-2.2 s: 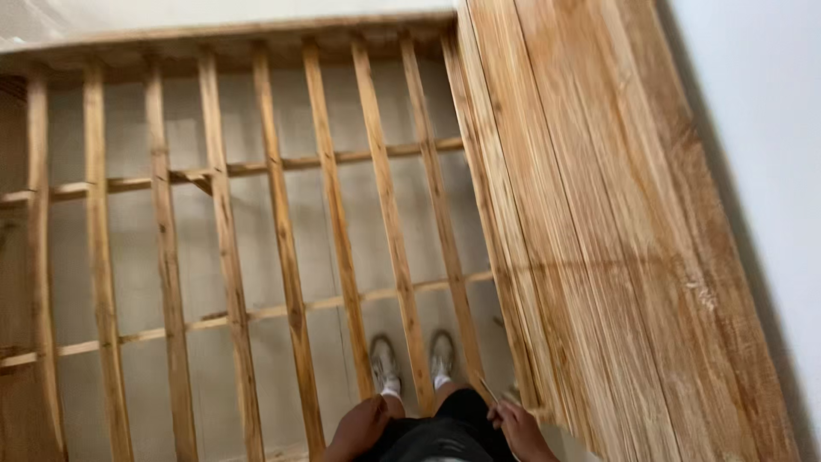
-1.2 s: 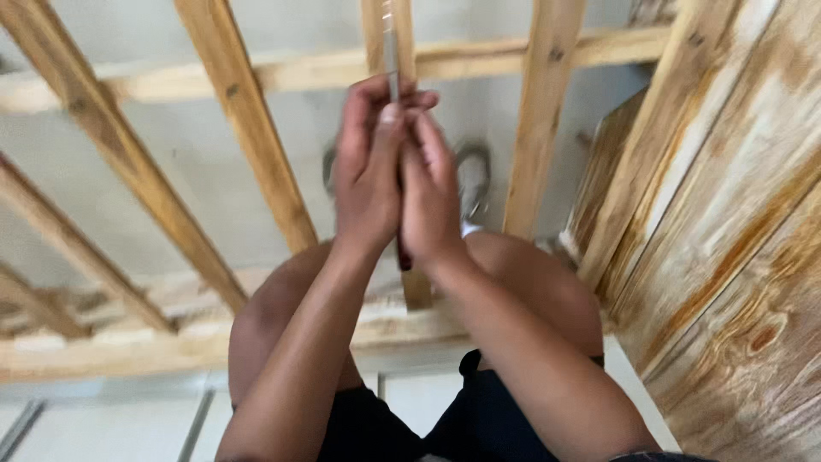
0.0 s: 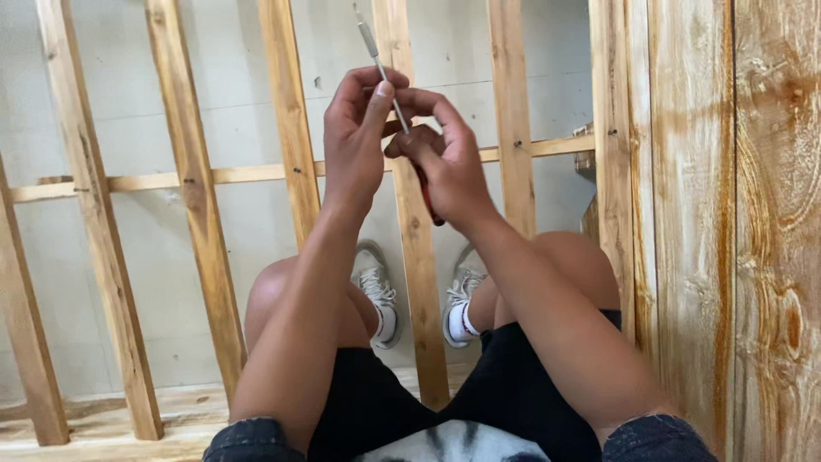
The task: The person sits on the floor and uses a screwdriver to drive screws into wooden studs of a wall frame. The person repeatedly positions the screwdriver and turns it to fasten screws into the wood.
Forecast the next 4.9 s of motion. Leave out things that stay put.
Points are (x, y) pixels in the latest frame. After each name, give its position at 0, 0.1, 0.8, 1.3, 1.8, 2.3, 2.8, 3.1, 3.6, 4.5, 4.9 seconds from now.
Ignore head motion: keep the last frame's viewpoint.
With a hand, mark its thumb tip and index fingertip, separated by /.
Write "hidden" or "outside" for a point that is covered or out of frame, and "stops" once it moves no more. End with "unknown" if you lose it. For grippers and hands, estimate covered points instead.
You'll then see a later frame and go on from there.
screwdriver with red and black handle: (405, 128) (403, 134) (397, 94) (320, 100) (375, 134) (421, 147) (459, 191) (460, 190) (459, 193) (453, 191) (434, 154)
left hand: (386, 85)/(397, 87) (385, 87)/(394, 88) (376, 62)/(392, 49) (286, 62)/(301, 48) (358, 106)/(362, 92) (419, 127)/(417, 108) (450, 182)/(454, 172) (461, 188)/(460, 176) (462, 192)/(457, 180) (459, 194)/(454, 179) (444, 179)/(432, 144)
right hand: (400, 135)/(394, 99) (396, 139)/(392, 101) (394, 109)/(409, 111) (346, 139)/(327, 95) (395, 173)/(381, 114) (441, 189)/(431, 136) (469, 213)/(464, 186) (466, 207)/(456, 184) (469, 208)/(457, 183) (465, 206)/(451, 190) (449, 157)/(442, 150)

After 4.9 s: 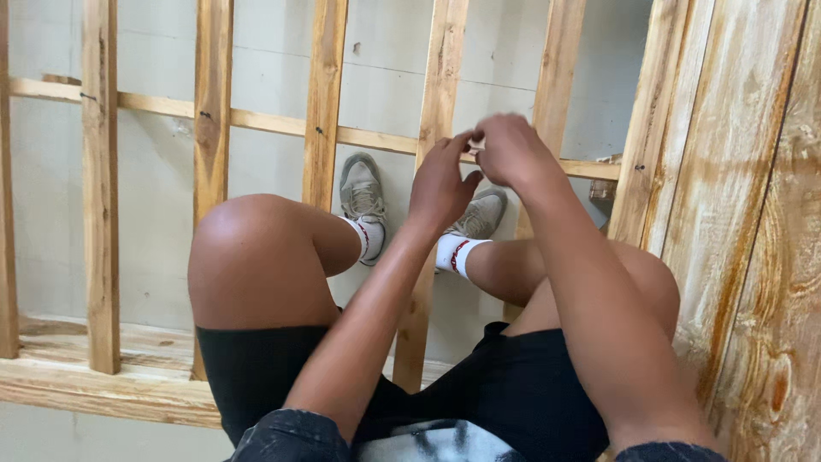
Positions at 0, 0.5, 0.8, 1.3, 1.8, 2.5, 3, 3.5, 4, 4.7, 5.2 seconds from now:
screwdriver with red and black handle: (472, 145) (467, 130) (463, 120) (457, 102) (459, 106) (465, 107) (466, 104) (468, 103) (465, 106) (452, 110) (463, 95)
left hand: (476, 173)/(473, 135) (461, 157)/(454, 117) (434, 122)/(447, 127) (463, 121)/(465, 113) (457, 120)/(467, 113) (462, 119)/(447, 120) (459, 125)/(446, 125) (462, 125)/(468, 116) (461, 124)/(467, 117) (436, 143)/(442, 119) (465, 108)/(464, 100)
right hand: (487, 151)/(480, 143) (449, 109)/(450, 85) (453, 100)/(456, 85) (461, 106)/(458, 104) (458, 103)/(474, 108) (477, 113)/(461, 109) (460, 109)/(478, 113) (448, 96)/(487, 110) (452, 112)/(474, 106) (460, 111)/(460, 110) (466, 96)/(467, 101)

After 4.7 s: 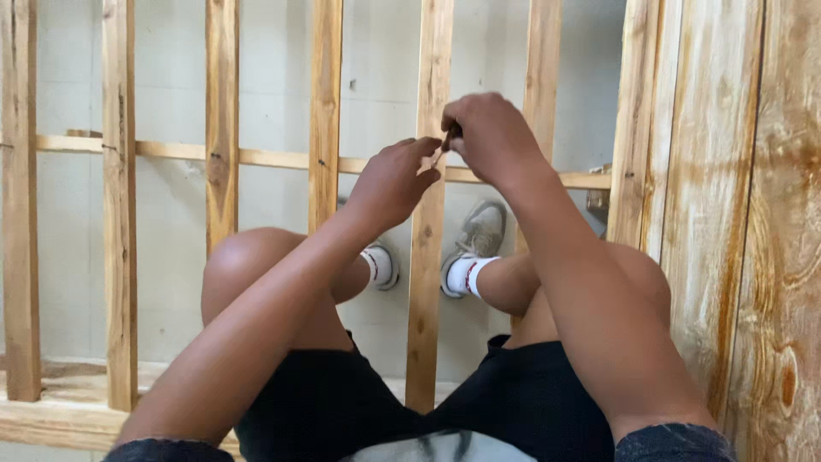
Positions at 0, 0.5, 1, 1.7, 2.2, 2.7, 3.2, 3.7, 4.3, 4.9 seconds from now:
screwdriver with red and black handle: (446, 141) (455, 127) (455, 131) (457, 130) (456, 134) (458, 135) (456, 133) (454, 133) stops
left hand: (434, 172)/(438, 149) (457, 138)/(456, 131) (455, 143)/(454, 144) (450, 137)/(454, 141) (453, 148)/(457, 145) (453, 148)/(455, 148) (451, 151)/(453, 148) (455, 142)/(454, 136) stops
right hand: (454, 141)/(453, 140) (458, 128)/(459, 132) (462, 138)/(458, 141) (459, 133)/(462, 130) (463, 142)/(466, 123) (457, 139)/(456, 137) (457, 141)/(454, 135) (455, 140)/(448, 119) (457, 141)/(449, 135) (456, 139)/(455, 129)

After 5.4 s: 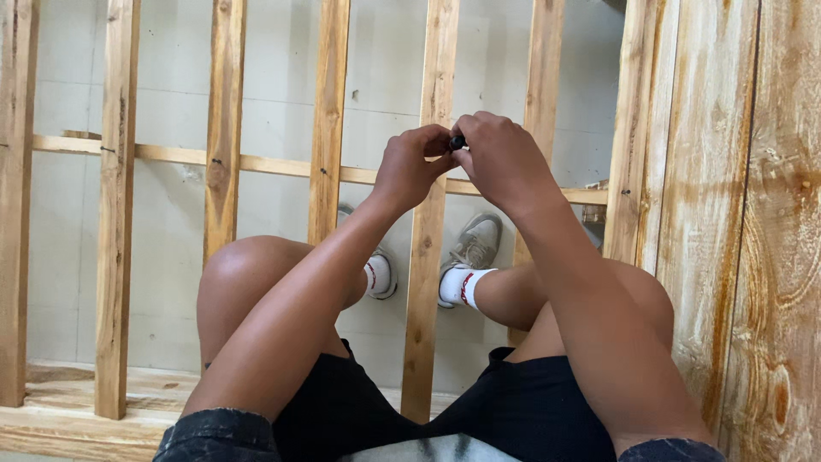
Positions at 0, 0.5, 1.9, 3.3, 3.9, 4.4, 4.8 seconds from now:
left hand: (460, 156)/(460, 144) (459, 151)/(467, 145) (459, 165)/(462, 155) (452, 162)/(457, 150) (457, 161)/(459, 150) (447, 170)/(456, 158) (451, 171)/(458, 157)
right hand: (461, 154)/(463, 143) (462, 149)/(469, 145) (465, 152)/(464, 155) (453, 152)/(462, 149) (461, 151)/(464, 153) (452, 148)/(470, 157) (454, 147)/(475, 157)

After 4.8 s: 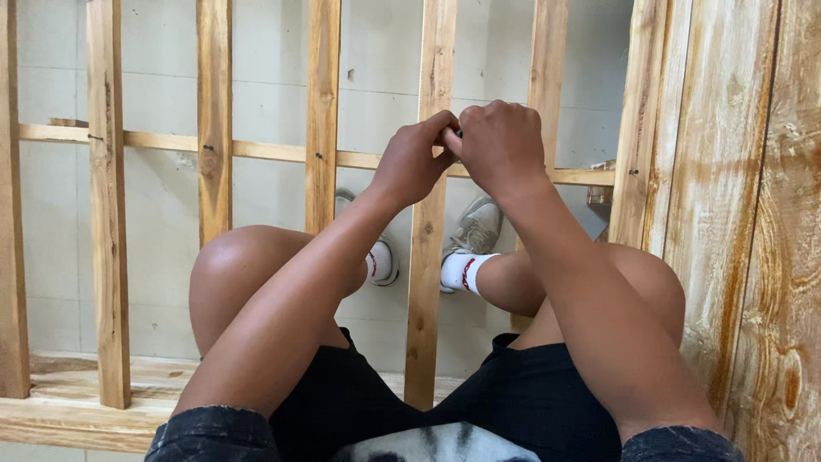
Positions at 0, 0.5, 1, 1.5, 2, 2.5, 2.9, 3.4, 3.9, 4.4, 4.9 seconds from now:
left hand: (453, 154)/(460, 139) (448, 150)/(454, 145) (453, 148)/(457, 143) (453, 147)/(456, 143) (458, 147)/(459, 142) (454, 143)/(446, 144) (452, 137)/(455, 133) (449, 134)/(457, 136) (439, 141)/(450, 136) (433, 136)/(449, 140) (445, 139)/(452, 139)
right hand: (456, 129)/(478, 139) (451, 144)/(456, 136) (456, 139)/(459, 134) (457, 138)/(458, 129) (461, 145)/(461, 138) (461, 139)/(459, 137) (460, 133)/(464, 131) (454, 134)/(467, 127) (450, 129)/(469, 124) (442, 128)/(472, 136) (451, 135)/(473, 137)

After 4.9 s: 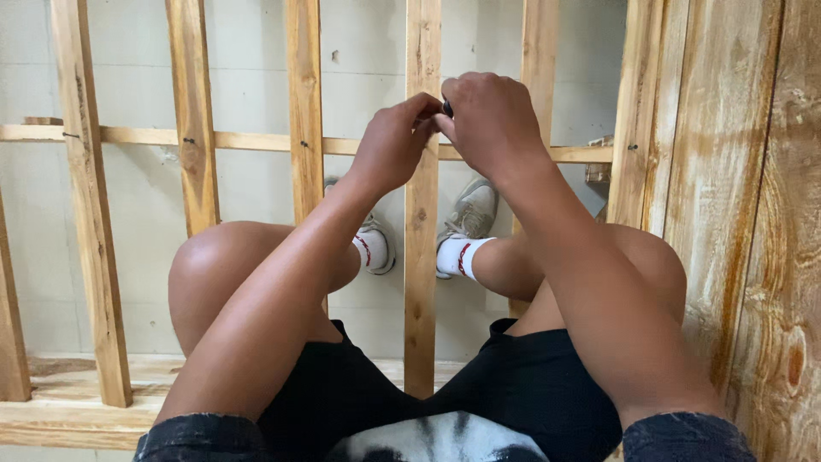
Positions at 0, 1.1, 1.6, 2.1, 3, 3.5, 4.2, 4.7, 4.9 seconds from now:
right hand: (438, 116)/(462, 117) (445, 114)/(457, 118) (443, 112)/(456, 117) (452, 118)/(454, 118) (451, 122)/(453, 115) (441, 121)/(453, 120) (462, 124)/(444, 121) stops

